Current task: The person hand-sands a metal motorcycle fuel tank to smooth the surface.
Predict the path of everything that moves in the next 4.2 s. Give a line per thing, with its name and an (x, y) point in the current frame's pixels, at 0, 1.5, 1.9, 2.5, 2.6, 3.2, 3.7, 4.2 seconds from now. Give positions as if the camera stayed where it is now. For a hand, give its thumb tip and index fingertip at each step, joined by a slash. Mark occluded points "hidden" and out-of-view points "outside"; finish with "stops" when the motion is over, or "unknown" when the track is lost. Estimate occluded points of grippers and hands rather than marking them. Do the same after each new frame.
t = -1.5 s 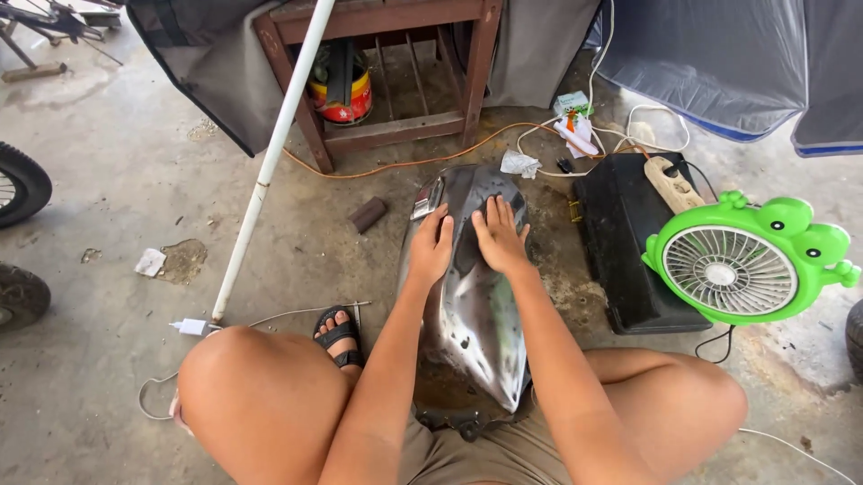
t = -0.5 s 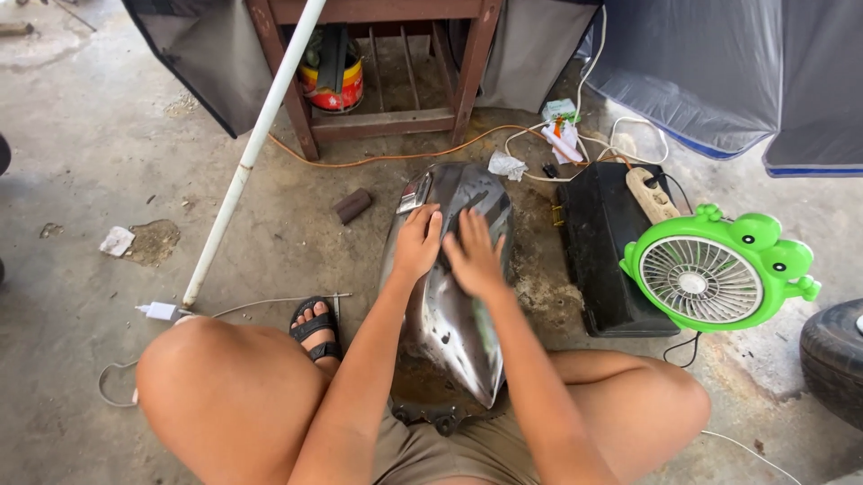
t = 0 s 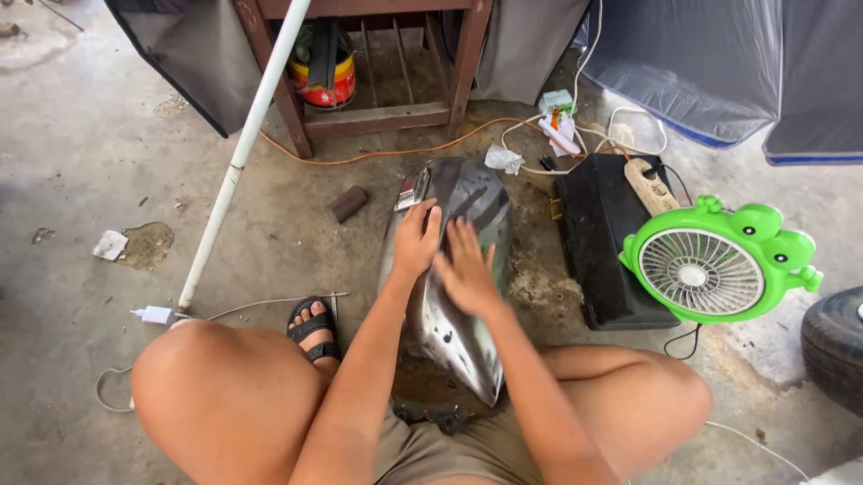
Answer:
small dark piece of sandpaper: hidden (469, 248) (471, 250) (477, 226) hidden hidden hidden hidden
left hand: (436, 209)/(437, 201) (468, 219)/(449, 203) (425, 188)/(425, 170) (420, 239)/(441, 206) (419, 240)/(438, 209) (361, 307)/(377, 289) (486, 278)/(503, 256) (467, 237)/(467, 227)
right hand: (436, 253)/(448, 225) (454, 252)/(469, 228) (458, 250)/(468, 227) (457, 223)/(478, 201) (443, 247)/(467, 213) (440, 269)/(462, 233) (429, 270)/(454, 225) (443, 258)/(452, 227)

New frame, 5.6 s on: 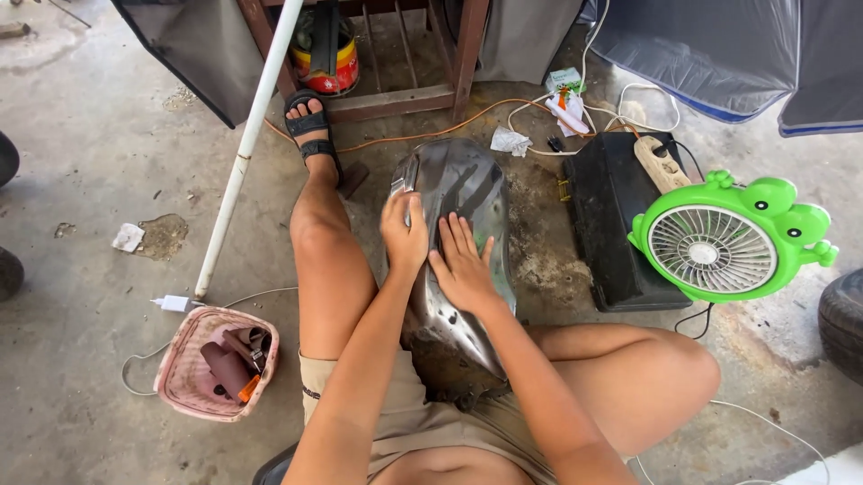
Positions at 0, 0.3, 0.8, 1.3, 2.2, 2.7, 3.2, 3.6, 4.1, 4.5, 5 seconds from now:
right hand: (435, 249)/(441, 221) (435, 207)/(451, 185) (440, 198)/(451, 179) (432, 201)/(445, 185) (413, 276)/(430, 235) (430, 254)/(443, 217) (442, 203)/(457, 184) (435, 188)/(455, 172) (429, 204)/(449, 186) (411, 258)/(431, 225) (416, 257)/(439, 221)

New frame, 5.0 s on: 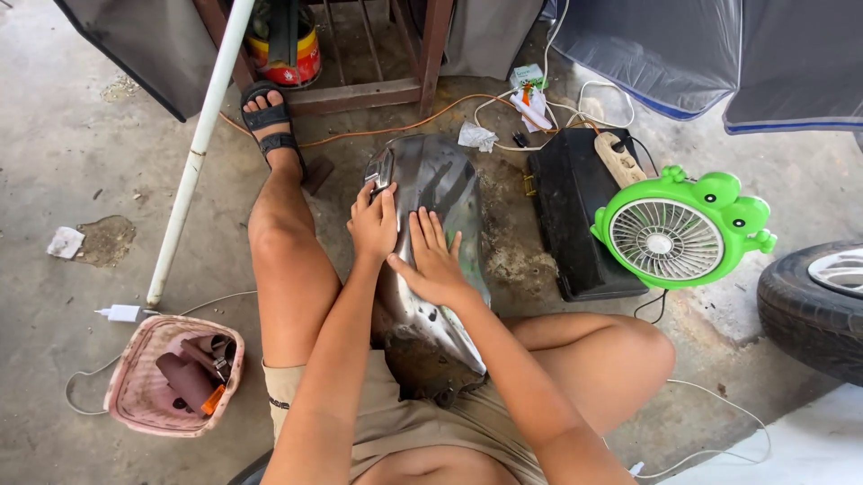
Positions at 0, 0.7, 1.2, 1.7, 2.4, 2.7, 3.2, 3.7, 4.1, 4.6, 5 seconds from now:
left hand: (388, 192)/(396, 184) (391, 193)/(399, 184) (391, 194)/(398, 186) (389, 192)/(400, 184) (388, 190)/(398, 184) (384, 189)/(394, 187) (402, 202)/(393, 188) stops
right hand: (391, 255)/(413, 216) (399, 204)/(422, 179) (400, 231)/(418, 202) (392, 254)/(409, 215) (400, 214)/(418, 185) (402, 205)/(421, 183) (414, 192)/(431, 173) (407, 186)/(428, 164) (401, 258)/(414, 218) (397, 282)/(417, 232) (412, 214)/(433, 185)

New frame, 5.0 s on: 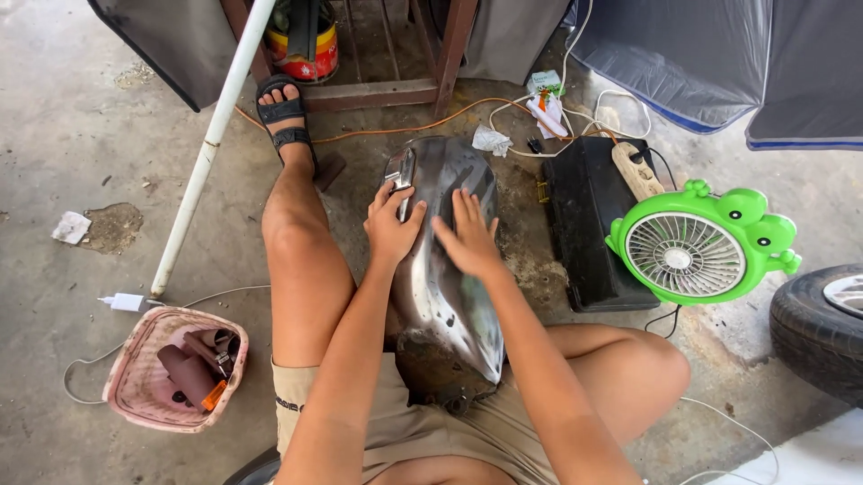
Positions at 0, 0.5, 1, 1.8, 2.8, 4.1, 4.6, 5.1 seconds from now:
right hand: (432, 220)/(453, 191) (437, 201)/(467, 186) (421, 188)/(451, 173) (416, 195)/(446, 175) (435, 201)/(457, 182) (435, 191)/(461, 175) (418, 239)/(435, 208) (405, 264)/(431, 221)

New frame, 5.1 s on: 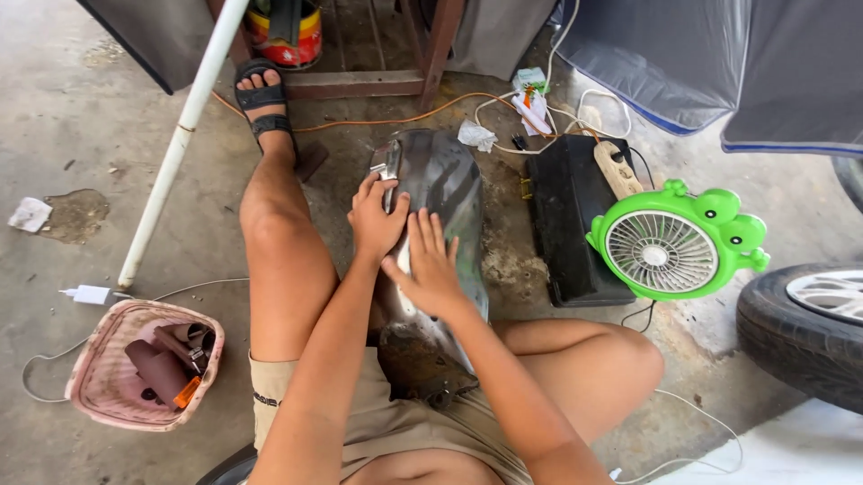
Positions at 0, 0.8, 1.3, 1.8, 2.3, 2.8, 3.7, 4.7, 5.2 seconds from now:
right hand: (386, 260)/(413, 216) (393, 238)/(416, 200) (395, 250)/(425, 209) (400, 202)/(434, 178) (412, 179)/(440, 161) (411, 195)/(435, 172) (410, 186)/(437, 167) (401, 224)/(426, 194) (395, 242)/(427, 200)

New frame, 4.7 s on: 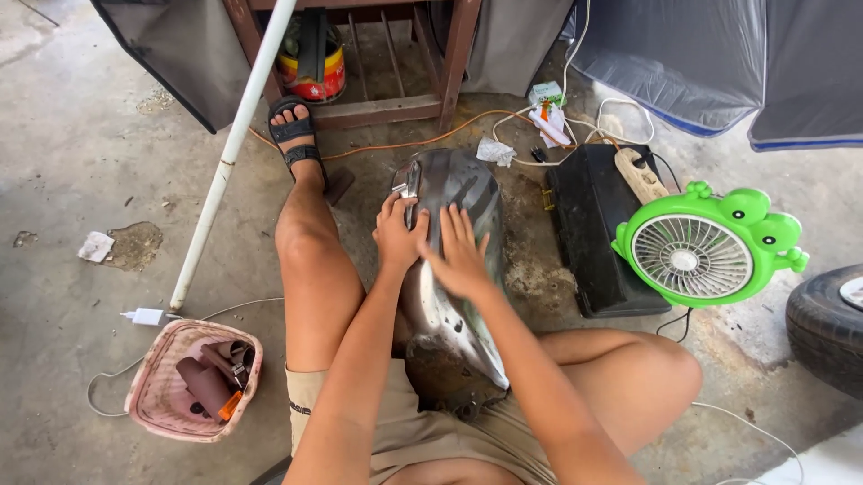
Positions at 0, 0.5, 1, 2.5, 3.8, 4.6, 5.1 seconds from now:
right hand: (419, 237)/(442, 208) (414, 255)/(443, 213) (427, 211)/(457, 188) (440, 239)/(460, 206) (437, 247)/(458, 211) (422, 209)/(451, 184) (434, 201)/(460, 183)

